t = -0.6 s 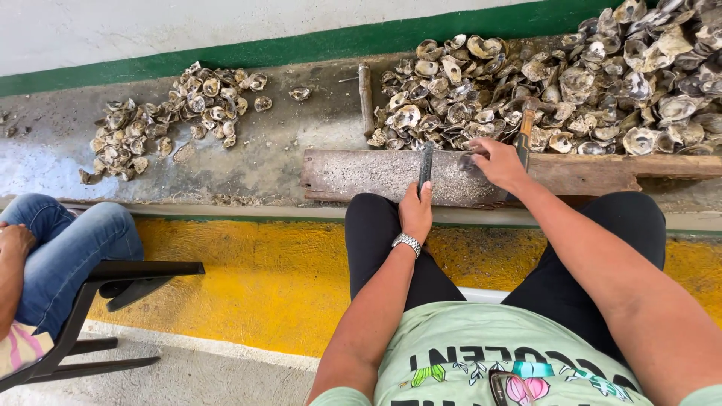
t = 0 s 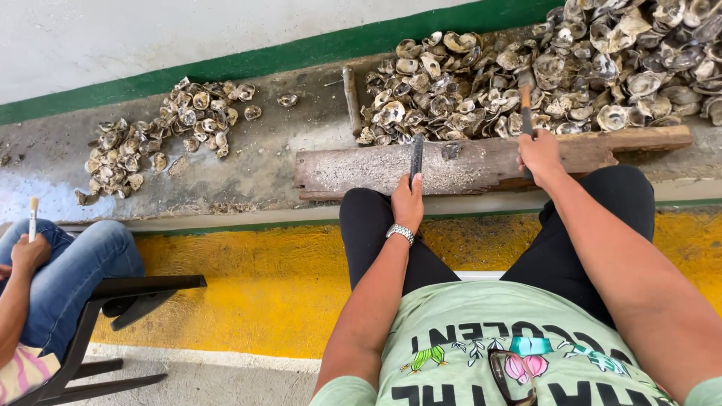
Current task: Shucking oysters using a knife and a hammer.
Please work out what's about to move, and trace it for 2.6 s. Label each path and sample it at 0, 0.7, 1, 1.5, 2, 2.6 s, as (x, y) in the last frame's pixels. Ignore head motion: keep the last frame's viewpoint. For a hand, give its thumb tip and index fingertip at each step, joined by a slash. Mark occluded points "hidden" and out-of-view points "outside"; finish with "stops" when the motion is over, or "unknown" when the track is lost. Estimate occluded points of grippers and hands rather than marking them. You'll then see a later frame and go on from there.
hammer with orange and black handle: (527, 124) (495, 172) (493, 174) (500, 164) (502, 162) (498, 172)
dark oyster knife: (416, 160) (428, 162) (433, 162) (444, 160) stops
left hand: (419, 174)/(414, 177) (429, 177)/(421, 177) (432, 177)/(422, 173) (441, 177)/(427, 170) stops
right hand: (520, 138)/(522, 139) (499, 198)/(498, 196) (497, 201)/(503, 204) (502, 193)/(506, 193) (503, 192)/(507, 190) (503, 204)/(506, 193)

